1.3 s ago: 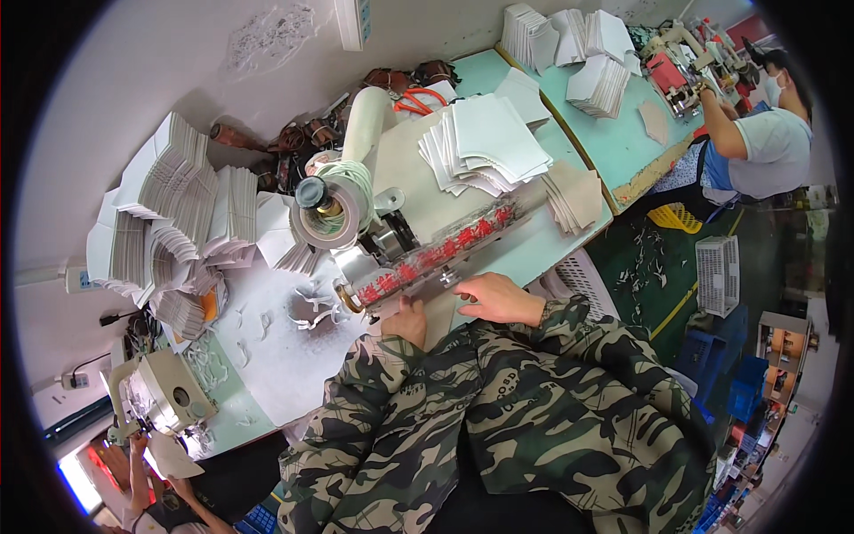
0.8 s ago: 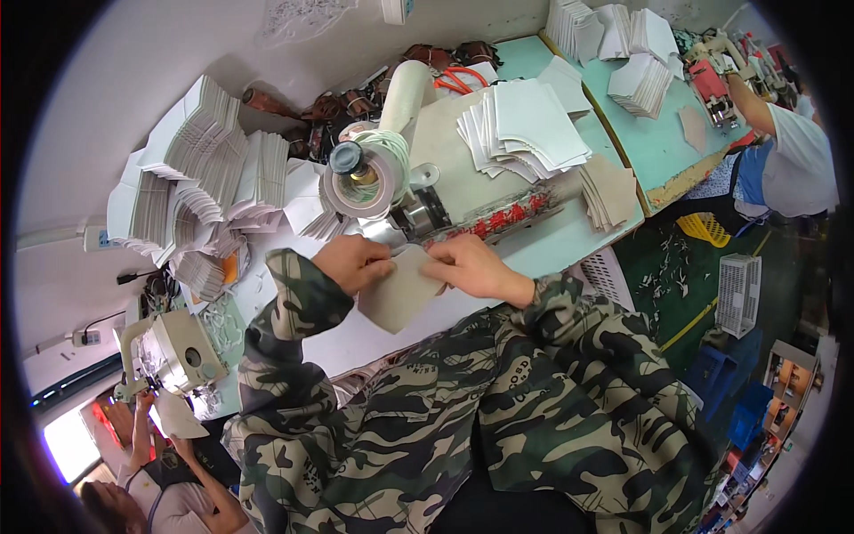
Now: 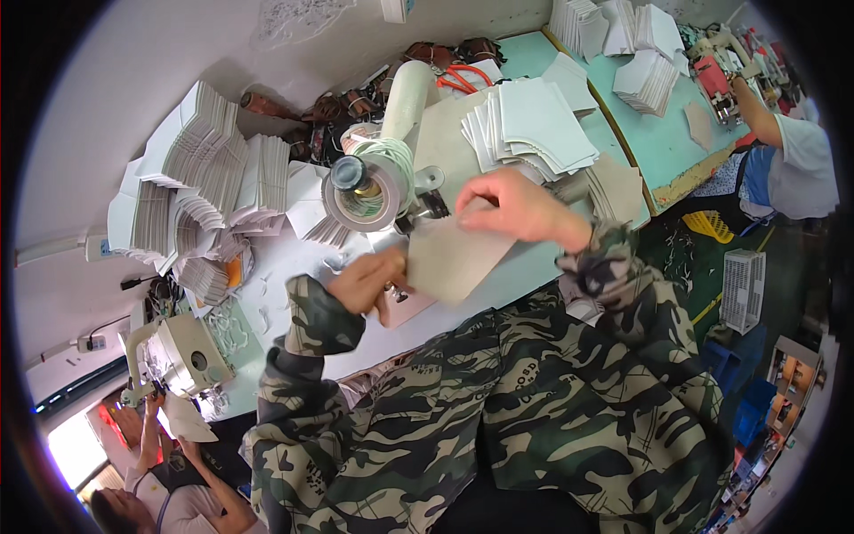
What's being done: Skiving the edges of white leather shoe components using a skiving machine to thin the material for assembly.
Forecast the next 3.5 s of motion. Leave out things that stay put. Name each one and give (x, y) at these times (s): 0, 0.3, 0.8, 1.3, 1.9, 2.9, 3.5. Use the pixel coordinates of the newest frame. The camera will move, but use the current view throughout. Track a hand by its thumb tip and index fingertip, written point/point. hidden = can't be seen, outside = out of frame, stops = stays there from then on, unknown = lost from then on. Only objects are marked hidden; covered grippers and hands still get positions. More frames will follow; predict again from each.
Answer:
white leather piece with beige back: (454, 258) (410, 289) (626, 193) (626, 193) (626, 193) (626, 193) hidden
white leather piece with beige back: (546, 121) (546, 121) (538, 113) (430, 312) (382, 282) (410, 283) hidden
left hand: (402, 264)/(413, 268) (386, 254)/(378, 263) (379, 293)/(365, 277) (402, 330)/(402, 336) (373, 251)/(374, 256) (382, 254)/(378, 264) (488, 275)/(483, 239)
right hand: (463, 227)/(459, 213) (436, 273)/(440, 266) (556, 163)/(551, 138) (453, 309)/(444, 293) (446, 266)/(449, 251) (436, 269)/(441, 261) (556, 154)/(561, 113)

